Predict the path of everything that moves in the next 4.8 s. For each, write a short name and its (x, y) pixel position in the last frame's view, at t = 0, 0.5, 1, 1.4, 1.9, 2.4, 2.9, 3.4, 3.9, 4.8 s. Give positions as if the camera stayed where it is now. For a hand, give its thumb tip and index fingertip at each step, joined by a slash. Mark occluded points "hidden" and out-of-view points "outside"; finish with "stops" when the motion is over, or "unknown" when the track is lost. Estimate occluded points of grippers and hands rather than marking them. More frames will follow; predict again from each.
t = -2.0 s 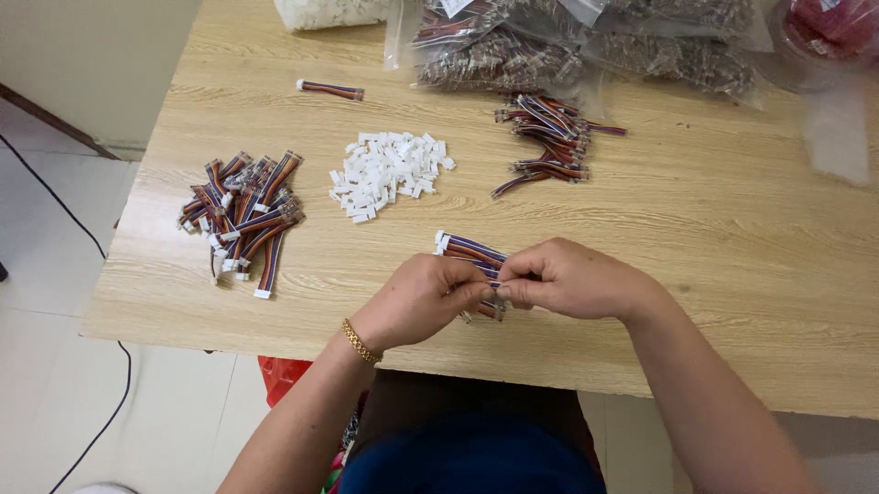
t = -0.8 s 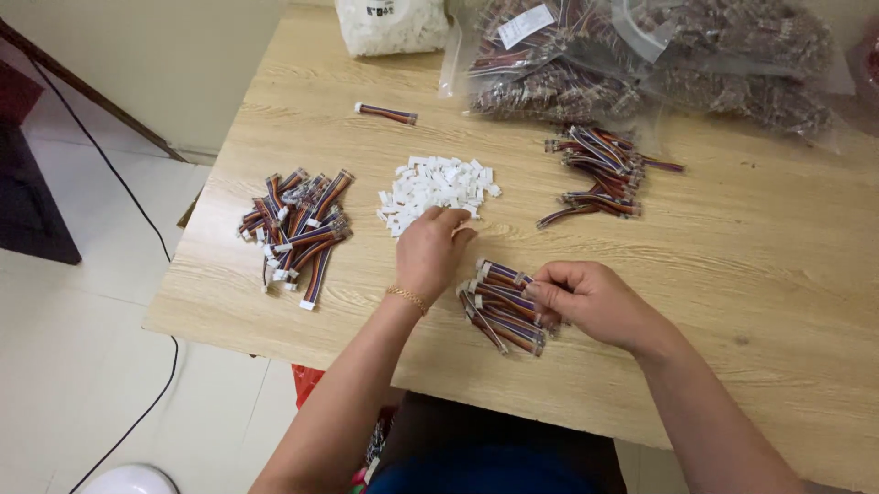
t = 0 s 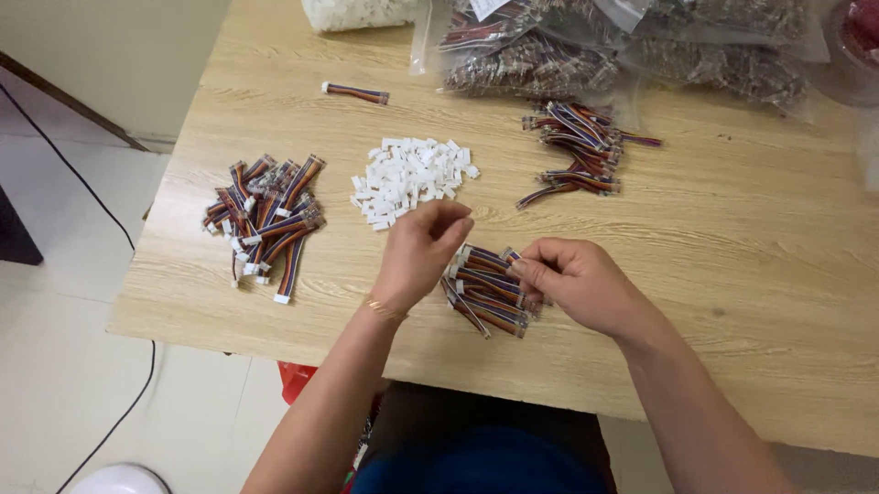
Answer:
short multicolored ribbon cable: (515, 261) (505, 287) (504, 288) (505, 290) (505, 290) (506, 289) (502, 286) stops
left hand: (470, 226)/(470, 214) (475, 269)/(489, 257) (478, 271)/(491, 259) (480, 273)/(490, 262) (481, 273)/(490, 261) stops
right hand: (514, 268)/(513, 279) (508, 292)/(509, 310) (508, 297)/(510, 316) (507, 296)/(510, 316) (510, 297)/(512, 316) (511, 296)/(517, 314) stops

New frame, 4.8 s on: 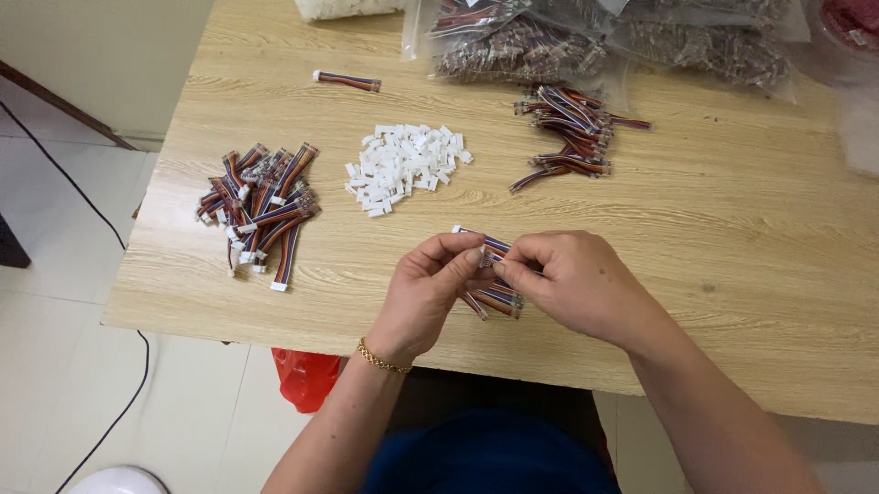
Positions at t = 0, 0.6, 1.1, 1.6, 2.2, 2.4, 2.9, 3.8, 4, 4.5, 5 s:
short multicolored ribbon cable: (499, 258) (504, 267) (505, 279) (496, 287) (515, 284) (513, 283) (493, 279) (505, 279) stops
small white connector housing: (485, 255) (487, 260) (487, 267) (481, 274) (496, 272) (494, 272) (479, 272) (489, 272) stops
left hand: (475, 252)/(480, 240) (477, 258)/(484, 246) (476, 266)/(486, 248) (470, 270)/(482, 253) (484, 272)/(497, 254) (483, 271)/(494, 253) (469, 267)/(478, 253) (482, 269)/(488, 255) (483, 270)/(490, 256) (478, 267)/(486, 251) (475, 269)/(485, 254)
right hand: (509, 270)/(515, 285) (513, 280)/(521, 292) (517, 297)/(521, 309) (506, 299)/(512, 313) (527, 294)/(531, 311) (523, 298)/(527, 314) (504, 296)/(509, 306) (513, 291)/(516, 299) stops

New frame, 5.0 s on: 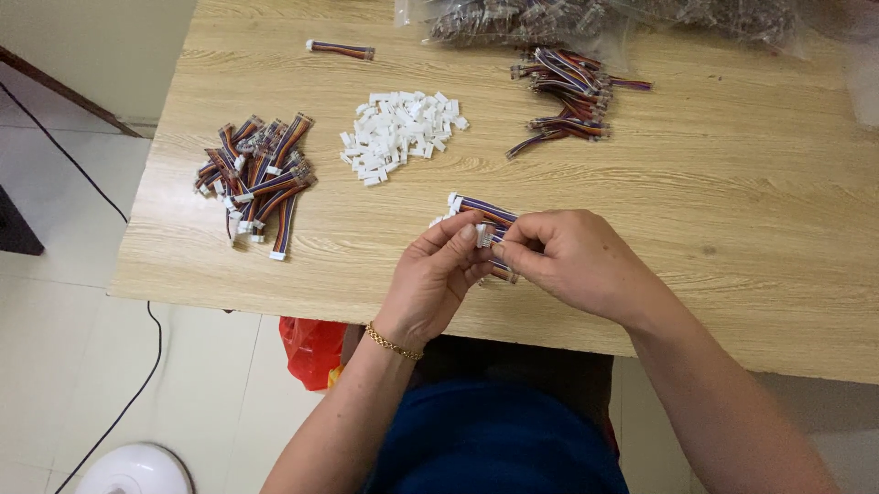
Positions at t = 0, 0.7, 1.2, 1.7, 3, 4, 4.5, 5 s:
short multicolored ribbon cable: (499, 239) (497, 240) (500, 239) (501, 238) (501, 235) (501, 215) (504, 214) (509, 223)
small white connector housing: (482, 235) (481, 236) (483, 236) (486, 235) (485, 231) (489, 211) (492, 208) (494, 216)
left hand: (468, 231)/(479, 217) (470, 230)/(480, 216) (472, 232)/(479, 215) (473, 231)/(480, 218) (477, 234)/(483, 217) (485, 216)/(488, 201) (486, 214)/(489, 197) (490, 223)/(493, 206)
right hand: (506, 252)/(508, 262) (506, 256)/(506, 265) (506, 247)/(512, 259) (506, 250)/(514, 262) (508, 243)/(518, 258) (512, 225)/(507, 239) (511, 219)/(510, 231) (517, 231)/(514, 244)

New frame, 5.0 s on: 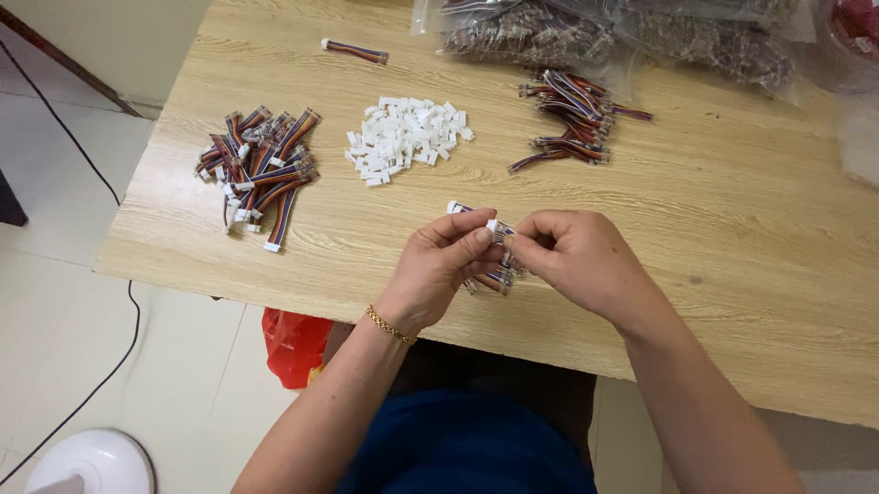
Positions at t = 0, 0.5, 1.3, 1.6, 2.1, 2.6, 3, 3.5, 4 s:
left hand: (487, 234)/(491, 217) (487, 233)/(493, 218) (486, 236)/(492, 218) (490, 239)/(494, 221) (493, 240)/(497, 222) (492, 236)/(494, 218) (480, 233)/(483, 223) (501, 237)/(507, 235) (501, 232)/(506, 234)
right hand: (514, 243)/(511, 255) (514, 244)/(513, 257) (514, 246)/(518, 259) (515, 248)/(516, 259) (518, 252)/(514, 262) (512, 250)/(512, 260) (507, 229)/(507, 241) (502, 237)/(498, 243) (503, 230)/(500, 240)

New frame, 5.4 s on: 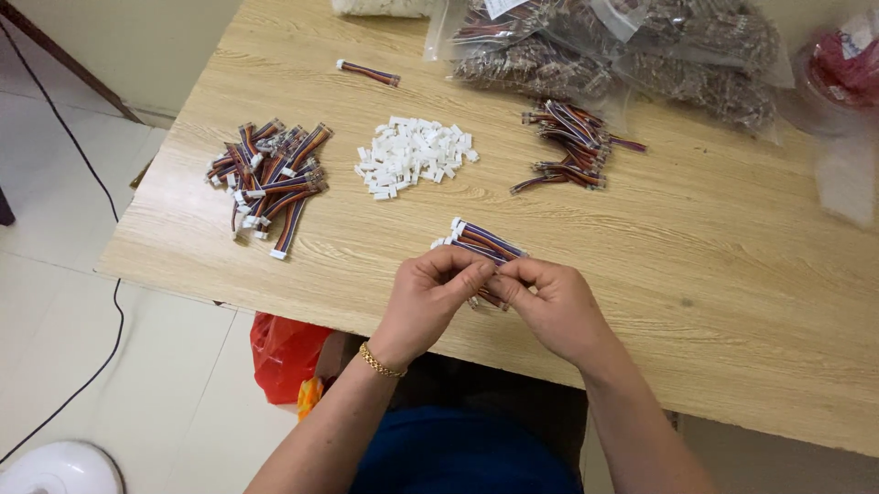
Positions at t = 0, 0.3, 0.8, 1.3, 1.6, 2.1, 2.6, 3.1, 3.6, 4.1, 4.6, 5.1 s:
left hand: (493, 269)/(493, 267) (493, 260)/(498, 262) (475, 248)/(486, 253) (474, 258)/(480, 244) (477, 260)/(485, 245) stops
right hand: (489, 278)/(487, 286) (489, 274)/(488, 283) (494, 268)/(495, 276) (502, 278)/(504, 281) (505, 279)/(507, 284) stops

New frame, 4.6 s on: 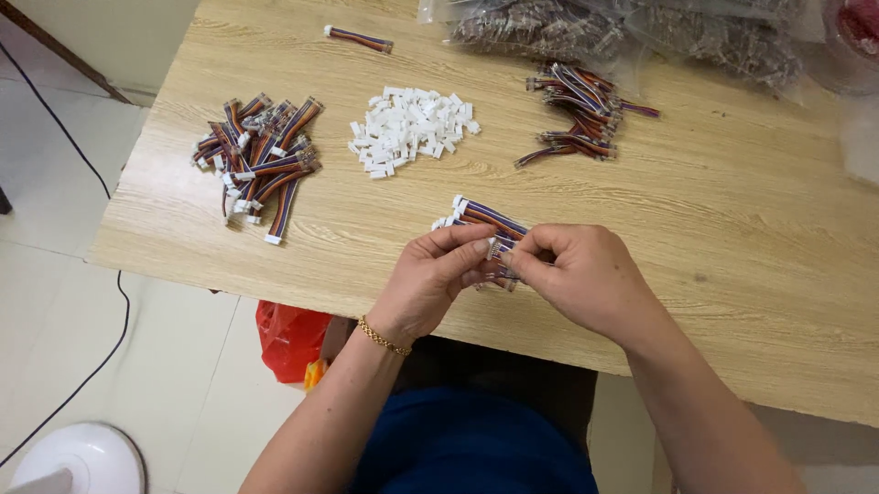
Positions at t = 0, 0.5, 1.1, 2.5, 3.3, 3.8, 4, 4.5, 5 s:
short multicolored ribbon cable: (504, 252) (502, 254) (499, 257) (509, 253) (504, 248) (507, 240) (507, 242) (514, 241) (534, 226)
small white connector housing: (492, 247) (490, 249) (486, 252) (497, 250) (493, 243) (494, 238) (496, 240) (505, 239) (525, 219)
left hand: (485, 246)/(491, 230) (485, 248)/(491, 232) (486, 248)/(492, 231) (493, 249)/(497, 234) (493, 247)/(497, 230) (504, 246)/(511, 224) (499, 238)/(507, 227) (514, 241)/(517, 233) (521, 221)/(528, 214)
right hand: (518, 259)/(517, 271) (514, 265)/(513, 273) (509, 264)/(513, 271) (518, 260)/(519, 271) (516, 253)/(519, 264) (512, 247)/(515, 254) (514, 246)/(514, 258) (522, 242)/(528, 259) (546, 236)/(543, 250)

